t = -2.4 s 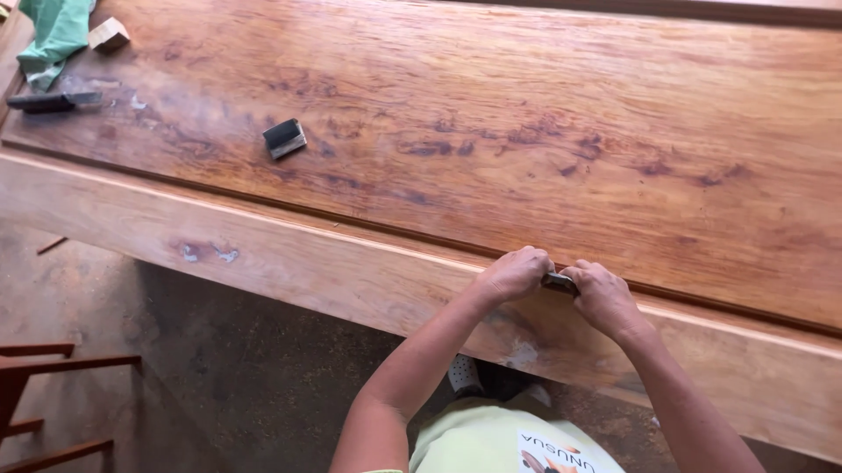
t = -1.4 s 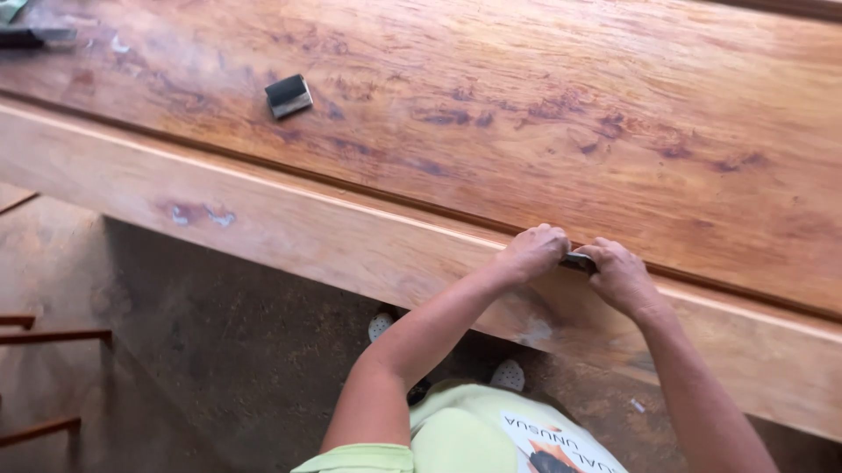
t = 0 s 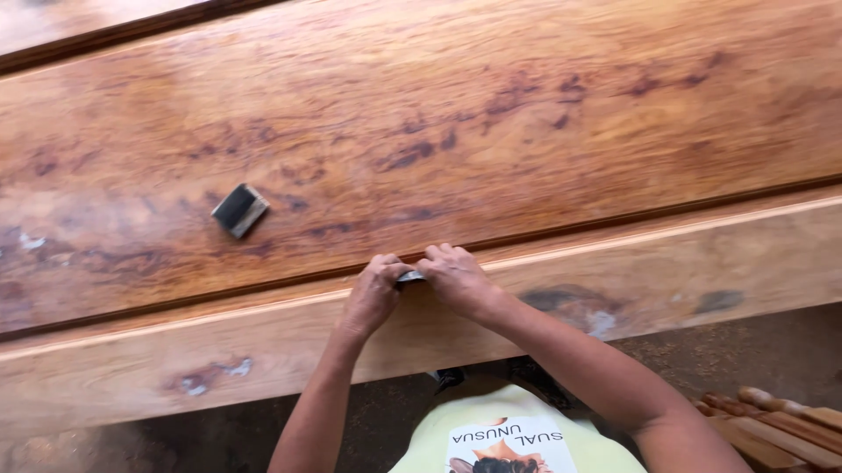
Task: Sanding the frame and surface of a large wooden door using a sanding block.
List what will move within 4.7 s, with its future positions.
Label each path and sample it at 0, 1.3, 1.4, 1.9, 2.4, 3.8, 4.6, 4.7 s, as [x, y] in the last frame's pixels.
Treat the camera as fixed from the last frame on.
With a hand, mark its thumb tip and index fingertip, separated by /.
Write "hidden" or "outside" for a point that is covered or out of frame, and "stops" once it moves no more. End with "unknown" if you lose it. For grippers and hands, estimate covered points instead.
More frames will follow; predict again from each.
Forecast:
folded gray sandpaper: [410, 276] [592, 238] [586, 240] [410, 273] [367, 291] [600, 249] [277, 322] [269, 326]
left hand: [396, 288]/[415, 273] [565, 237]/[569, 244] [557, 235]/[561, 243] [395, 286]/[400, 278] [361, 296]/[369, 289] [580, 251]/[580, 256] [272, 327]/[284, 312] [263, 330]/[276, 312]
right hand: [434, 275]/[430, 276] [620, 243]/[591, 234] [611, 245]/[582, 234] [433, 274]/[426, 272] [392, 286]/[389, 286] [622, 257]/[599, 245] [304, 317]/[303, 312] [292, 321]/[292, 313]

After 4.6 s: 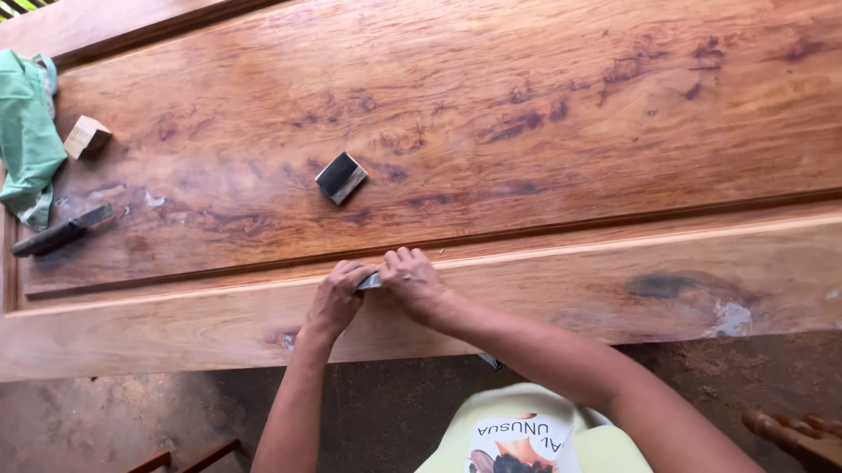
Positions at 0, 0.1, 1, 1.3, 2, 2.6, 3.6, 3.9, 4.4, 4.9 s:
folded gray sandpaper: [371, 281] [365, 284] [750, 258] [804, 246] [415, 262] [356, 265] [573, 242] [448, 251] [285, 272] [251, 276]
left hand: [368, 285]/[380, 271] [361, 286]/[375, 270] [735, 251]/[728, 229] [763, 229]/[766, 215] [401, 269]/[409, 255] [344, 273]/[351, 269] [552, 240]/[547, 240] [434, 251]/[432, 255] [267, 276]/[270, 275] [234, 280]/[240, 280]
right hand: [395, 278]/[394, 273] [384, 281]/[384, 273] [771, 254]/[747, 228] [819, 252]/[793, 220] [441, 266]/[428, 256] [379, 264]/[375, 262] [586, 246]/[564, 234] [467, 257]/[444, 247] [313, 277]/[299, 266] [277, 272]/[273, 270]

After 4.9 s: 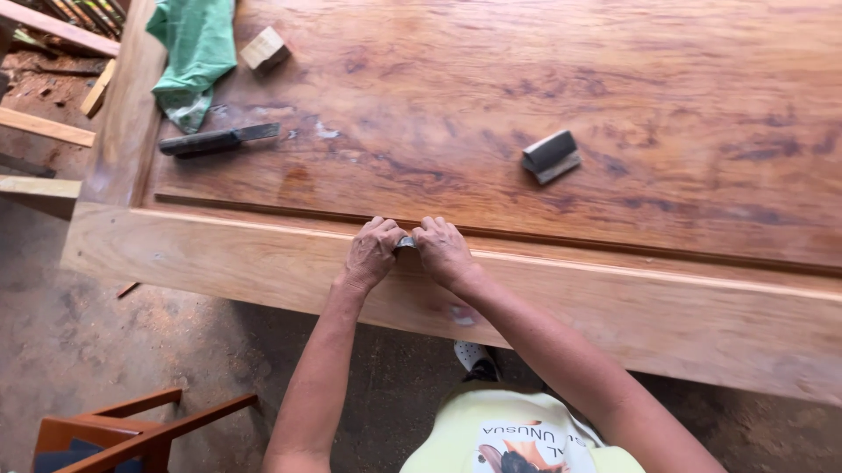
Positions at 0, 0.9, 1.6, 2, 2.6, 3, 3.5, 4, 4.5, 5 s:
folded gray sandpaper: [405, 243] [820, 314] [666, 275] [516, 257] [394, 243] [517, 260] [782, 302] outside [607, 288] [432, 266]
left hand: [395, 242]/[400, 244] [793, 296]/[776, 298] [640, 266]/[642, 276] [496, 259]/[502, 259] [385, 249]/[394, 244] [498, 262]/[503, 261] [755, 290]/[744, 295] [824, 298]/[805, 301] [584, 284]/[590, 277] [416, 269]/[436, 246]
right hand: [427, 246]/[423, 243] [832, 323]/[811, 291] [686, 288]/[664, 269] [536, 261]/[529, 257] [417, 248]/[416, 245] [539, 269]/[535, 262] [789, 310]/[773, 288] outside/[834, 292] [619, 296]/[611, 277] [450, 261]/[448, 252]

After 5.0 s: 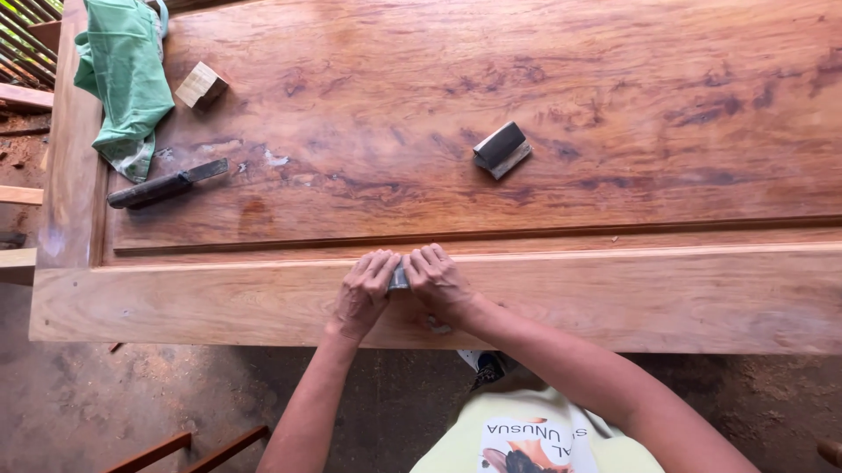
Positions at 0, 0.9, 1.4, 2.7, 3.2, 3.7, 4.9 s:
folded gray sandpaper: [399, 277] [668, 273] [811, 269] [391, 285] [571, 268] [631, 257] [299, 252]
left hand: [384, 283]/[399, 256] [648, 272]/[654, 249] [785, 258]/[778, 241] [382, 296]/[379, 265] [555, 264]/[551, 240] [611, 252]/[605, 243] [276, 250]/[278, 257]
right hand: [417, 269]/[413, 260] [678, 278]/[662, 251] [816, 270]/[799, 243] [410, 298]/[389, 264] [578, 272]/[566, 244] [651, 263]/[623, 236] [322, 255]/[299, 246]

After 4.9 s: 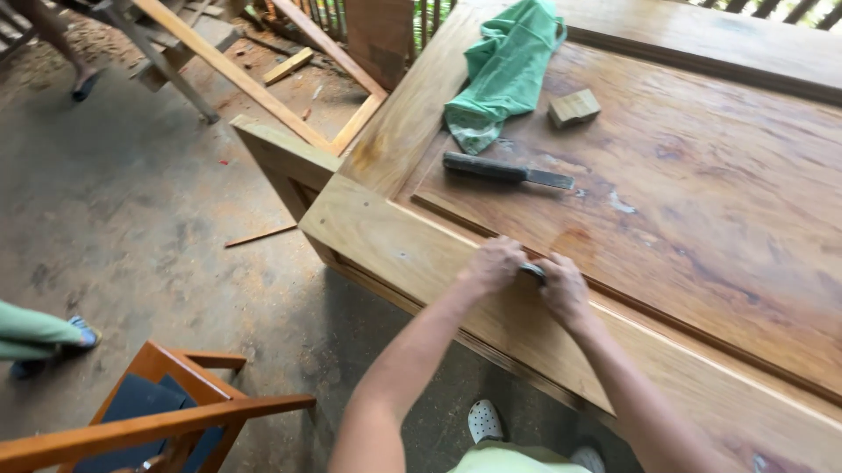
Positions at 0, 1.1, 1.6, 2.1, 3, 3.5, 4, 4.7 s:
folded gray sandpaper: [533, 271] [791, 402] [816, 414] [574, 304] [524, 282] [766, 414] [719, 389] [482, 267]
left hand: [519, 258]/[514, 264] [767, 377]/[750, 376] [788, 392]/[769, 391] [554, 292]/[553, 293] [511, 273]/[525, 277] [735, 396]/[730, 389] [692, 371]/[687, 370] [470, 265]/[485, 259]
right hand: [549, 284]/[532, 264] [806, 419]/[776, 383] [827, 436]/[800, 395] [594, 322]/[574, 296] [542, 293]/[535, 286] [776, 427]/[759, 390] [726, 406]/[715, 371] [499, 279]/[497, 269]

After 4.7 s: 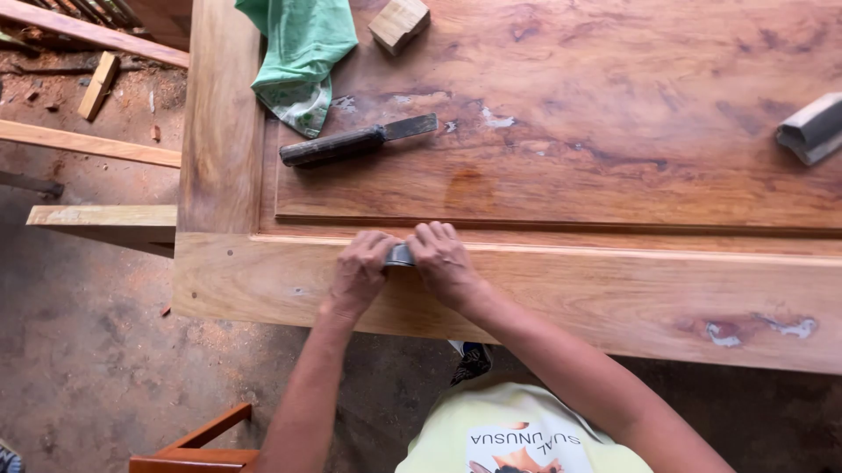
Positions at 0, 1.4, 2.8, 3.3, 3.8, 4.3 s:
folded gray sandpaper: [400, 255] [731, 282] [646, 281] outside [601, 281] [403, 262]
left hand: [386, 259]/[398, 247] [702, 267]/[696, 266] [625, 275]/[642, 254] [829, 294]/[826, 275] [577, 269]/[582, 260] [384, 263]/[398, 243]
right hand: [424, 256]/[417, 249] [723, 298]/[725, 260] [660, 287]/[644, 259] outside [617, 283]/[595, 258] [426, 259]/[410, 244]

